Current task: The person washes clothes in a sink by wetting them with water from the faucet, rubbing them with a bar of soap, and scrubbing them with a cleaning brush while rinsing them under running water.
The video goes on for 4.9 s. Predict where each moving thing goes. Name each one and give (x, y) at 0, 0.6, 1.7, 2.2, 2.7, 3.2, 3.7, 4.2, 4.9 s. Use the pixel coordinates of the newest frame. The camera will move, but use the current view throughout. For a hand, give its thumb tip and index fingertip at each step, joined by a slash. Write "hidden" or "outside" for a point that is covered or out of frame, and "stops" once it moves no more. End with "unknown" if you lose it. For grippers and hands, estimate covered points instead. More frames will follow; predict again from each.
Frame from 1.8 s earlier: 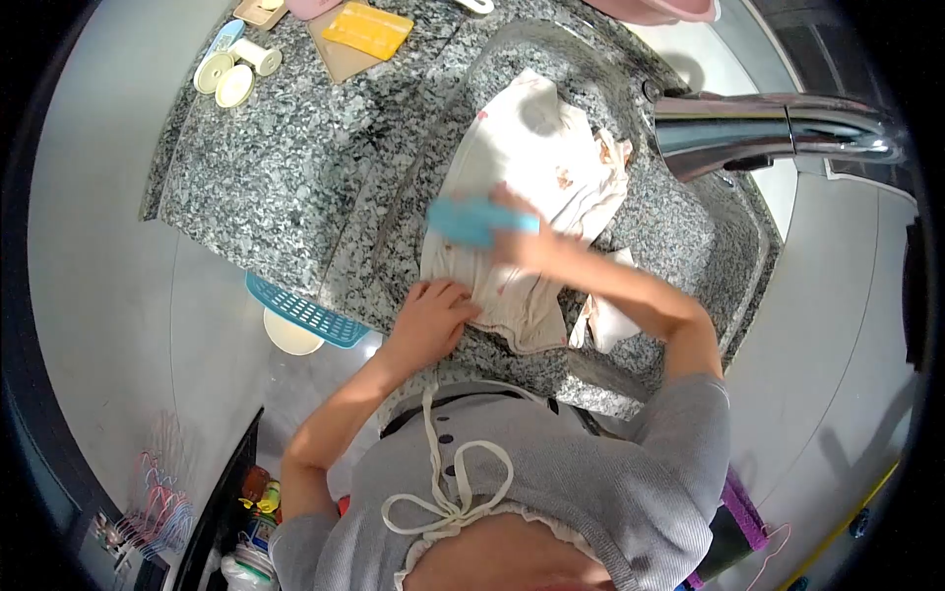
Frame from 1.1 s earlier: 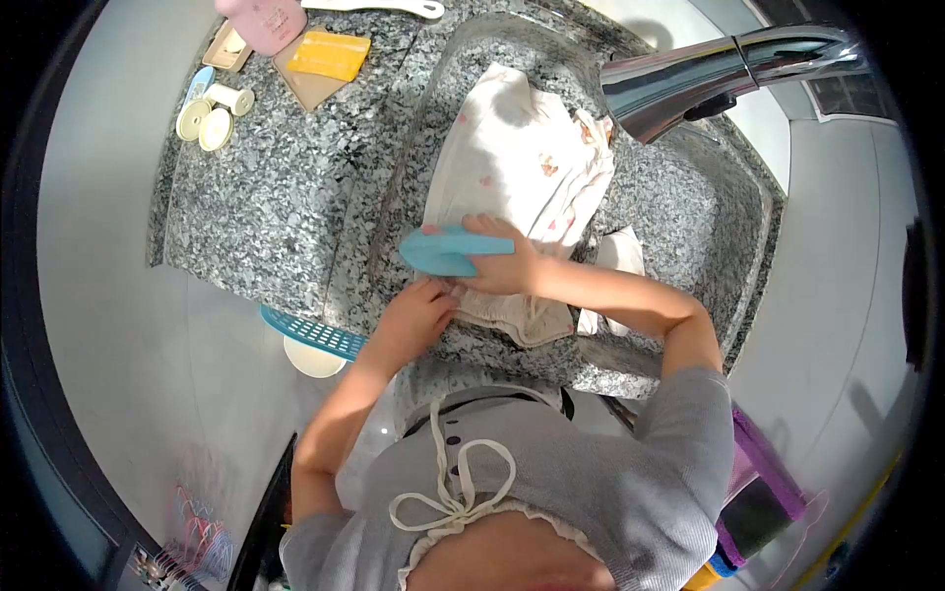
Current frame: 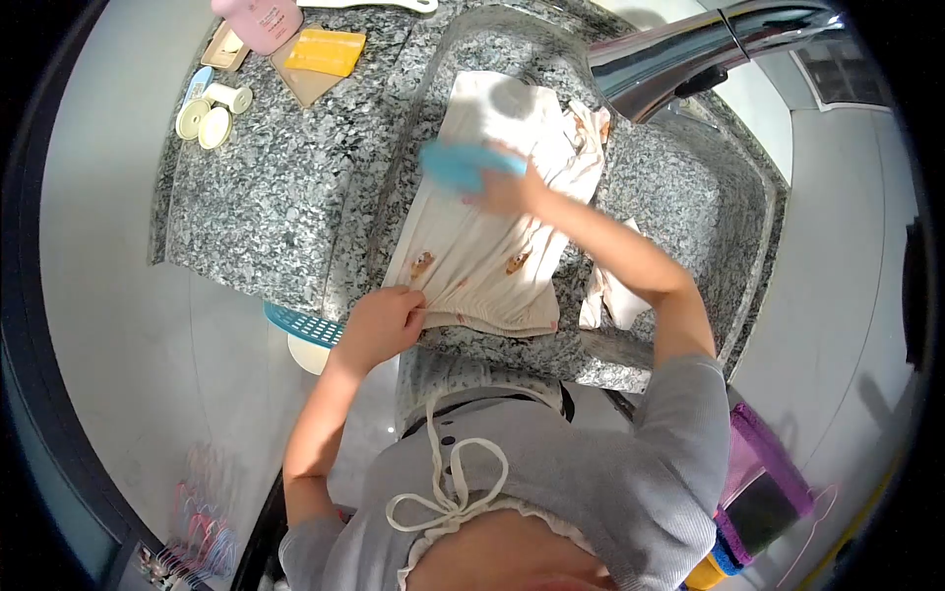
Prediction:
blue scrubbing brush: (471, 164) (540, 85) (542, 102) (570, 201) (540, 228) (612, 236) (628, 224) (639, 195) (517, 196)
left hand: (417, 315)/(417, 311) (447, 264)/(429, 246) (393, 256)/(394, 238) (516, 161)/(523, 147) (476, 176)/(490, 154) (546, 251)/(545, 231) (530, 189)/(523, 182) (545, 229)/(559, 214) (500, 267)/(488, 260)
right hand: (466, 134)/(459, 118) (522, 113)/(533, 81) (523, 129)/(530, 95) (547, 219)/(570, 181) (521, 253)/(523, 214) (598, 244)/(607, 209) (612, 229)/(627, 197) (615, 204)/(637, 173) (514, 192)/(518, 158)

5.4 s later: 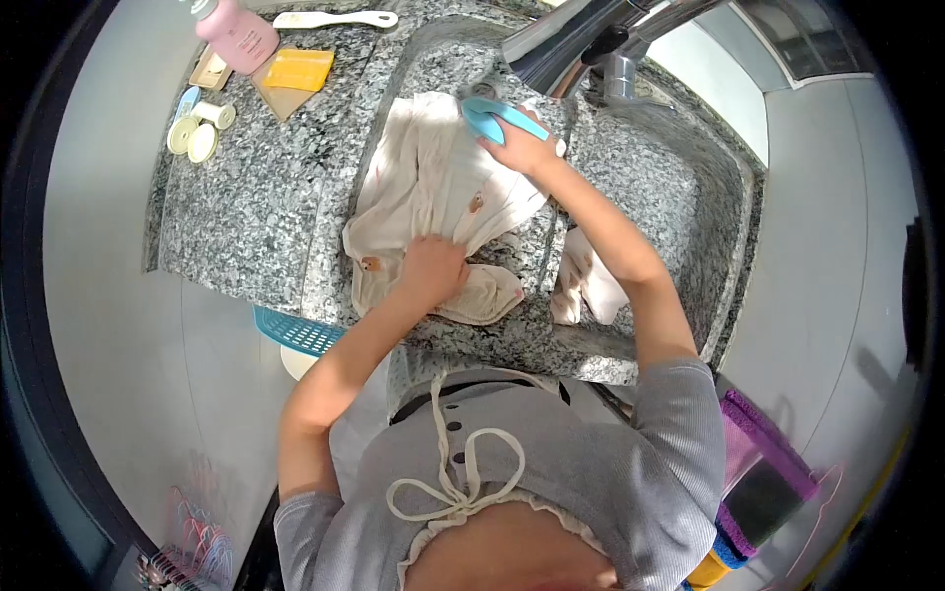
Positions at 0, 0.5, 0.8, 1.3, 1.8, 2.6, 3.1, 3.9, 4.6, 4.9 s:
blue scrubbing brush: (502, 121) (462, 182) (483, 199) (499, 128) (484, 128) (551, 180) (402, 232) (494, 103) (454, 99) (431, 220)
white printed shorts: (439, 204) (436, 211) (436, 207) (435, 208) (438, 209) (472, 228) (474, 222) (465, 229) (459, 218) (470, 194)
left hand: (462, 267)/(451, 261) (462, 267)/(453, 259) (461, 263)/(453, 256) (462, 264)/(457, 252) (440, 225)/(425, 206) (472, 260)/(466, 226) (389, 299)/(394, 286) (382, 293)/(388, 283) (393, 271)/(392, 260) (384, 280)/(383, 271)
right hand: (476, 160)/(477, 129) (452, 183)/(447, 148) (471, 196)/(471, 157) (477, 159)/(478, 136) (463, 152)/(470, 111) (519, 206)/(536, 167) (397, 230)/(378, 203) (465, 115)/(488, 90) (426, 135)/(447, 100) (409, 245)/(421, 204)

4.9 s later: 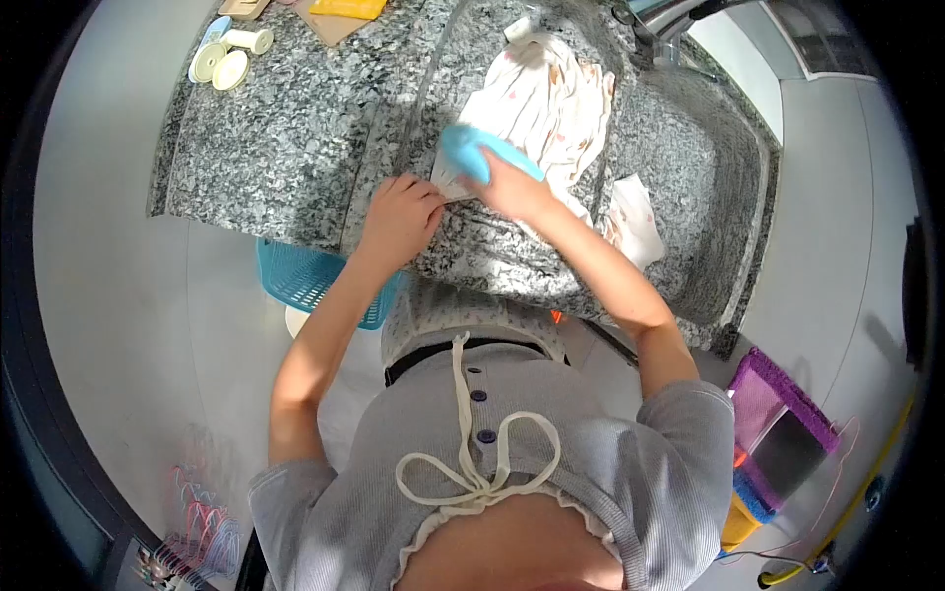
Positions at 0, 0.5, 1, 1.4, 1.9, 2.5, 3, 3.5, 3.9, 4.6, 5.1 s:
blue scrubbing brush: (489, 155) (479, 176) (544, 150) (508, 166) (623, 184) (561, 98) (522, 156) (539, 139) (572, 128) (575, 131) (590, 149)
white printed shorts: (534, 130) (532, 135) (546, 121) (549, 124) (542, 125) (531, 107) (536, 108) (530, 105) (525, 108) stops
left hand: (440, 212)/(440, 203) (396, 167)/(396, 161) (426, 161)/(426, 153) (452, 150)/(453, 142) (482, 183)/(494, 177) (456, 201)/(478, 184) (435, 200)/(459, 195) (412, 197)/(431, 191) (392, 187)/(413, 179) (412, 198)/(424, 184) (446, 179)/(448, 173)
right hand: (465, 179)/(477, 139) (472, 190)/(486, 149) (514, 162)/(532, 128) (484, 178)/(505, 136) (583, 170)/(614, 160) (532, 114)/(551, 87) (498, 166)/(519, 137) (513, 146)/(534, 119) (533, 135)/(555, 110) (537, 141)/(563, 113) (575, 133)/(591, 128)

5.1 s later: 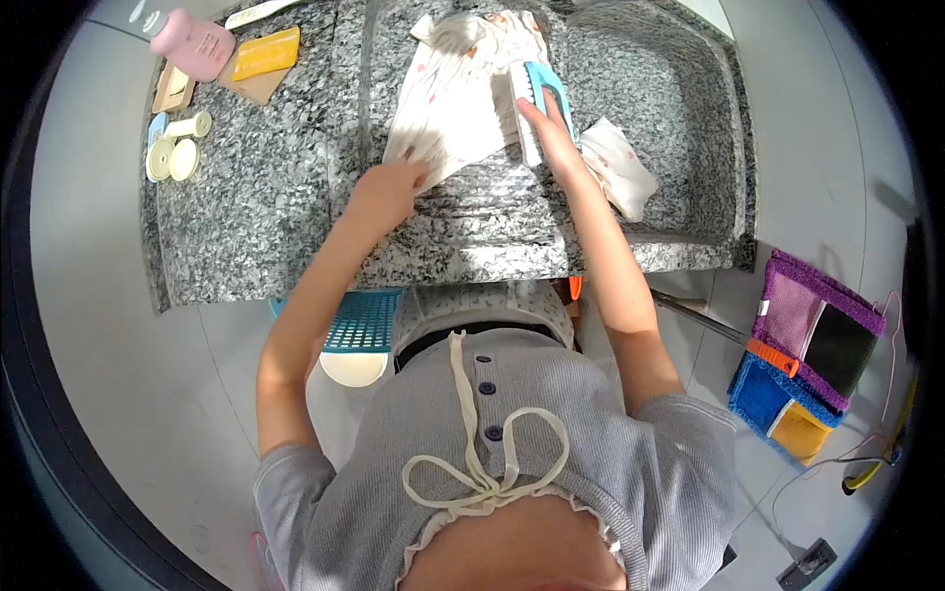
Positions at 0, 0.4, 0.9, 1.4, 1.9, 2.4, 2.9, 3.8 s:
blue scrubbing brush: (540, 109) (505, 89) (494, 88) (431, 144) (459, 121) (474, 121) (476, 114) (476, 106)
left hand: (413, 187)/(414, 181) (413, 175)/(413, 163) (424, 184)/(412, 164) (407, 187)/(397, 185) stops
right hand: (519, 99)/(536, 88) (476, 98)/(496, 69) (463, 107)/(483, 76) (407, 173)/(416, 130) (432, 148)/(440, 106) (452, 141)/(458, 99) (456, 136)/(467, 92) (445, 134)/(452, 102)

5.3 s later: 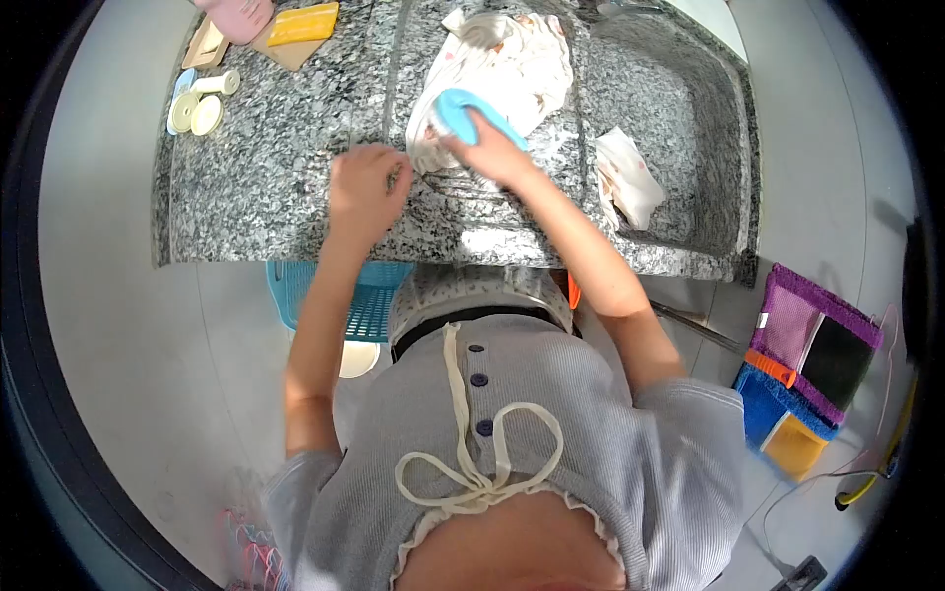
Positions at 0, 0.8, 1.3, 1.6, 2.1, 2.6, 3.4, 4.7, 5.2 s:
blue scrubbing brush: (477, 120) (589, 83) (526, 106) (500, 111) (578, 114) (468, 172) (543, 191) hidden (596, 186)
white printed shorts: (495, 81) (489, 80) (490, 81) (489, 81) (491, 76) (521, 78) (517, 58) hidden (505, 146)
left hand: (405, 169)/(403, 158) (450, 175)/(450, 146) (507, 155)/(498, 148) (503, 163)/(489, 161) (517, 136)/(512, 133) (563, 66)/(561, 61) outside unknown
right hand: (448, 140)/(465, 105) (553, 76)/(580, 65) (510, 118)/(520, 83) (493, 121)/(493, 81) (553, 135)/(565, 98) (449, 210)/(440, 163) (528, 233)/(520, 177) unknown

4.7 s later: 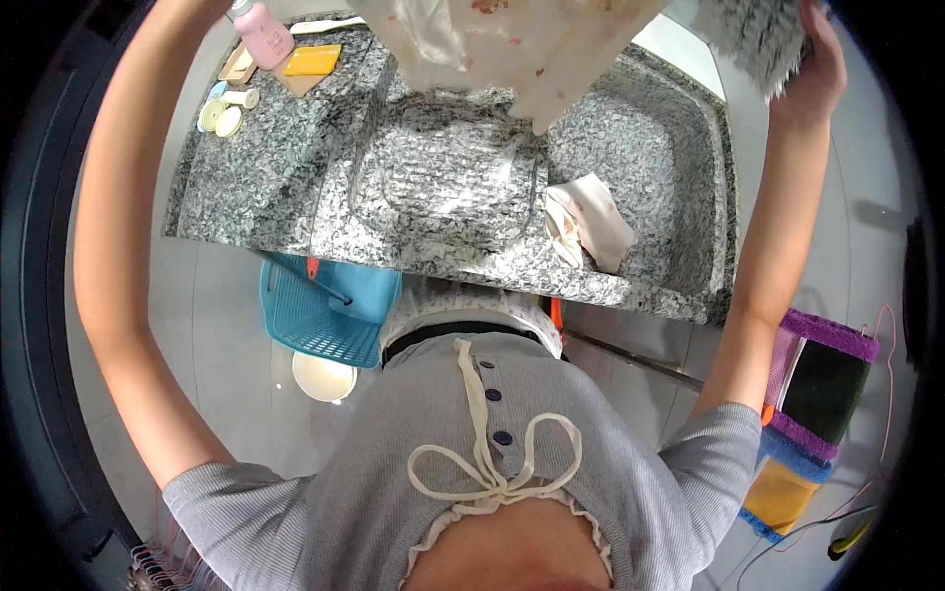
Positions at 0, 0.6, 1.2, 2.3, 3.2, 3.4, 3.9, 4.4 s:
blue scrubbing brush: hidden (526, 201) (506, 107) (471, 152) (413, 180) (463, 149) (442, 158) (494, 148)
white printed shorts: hidden (446, 165) (457, 110) (451, 106) (450, 111) stops

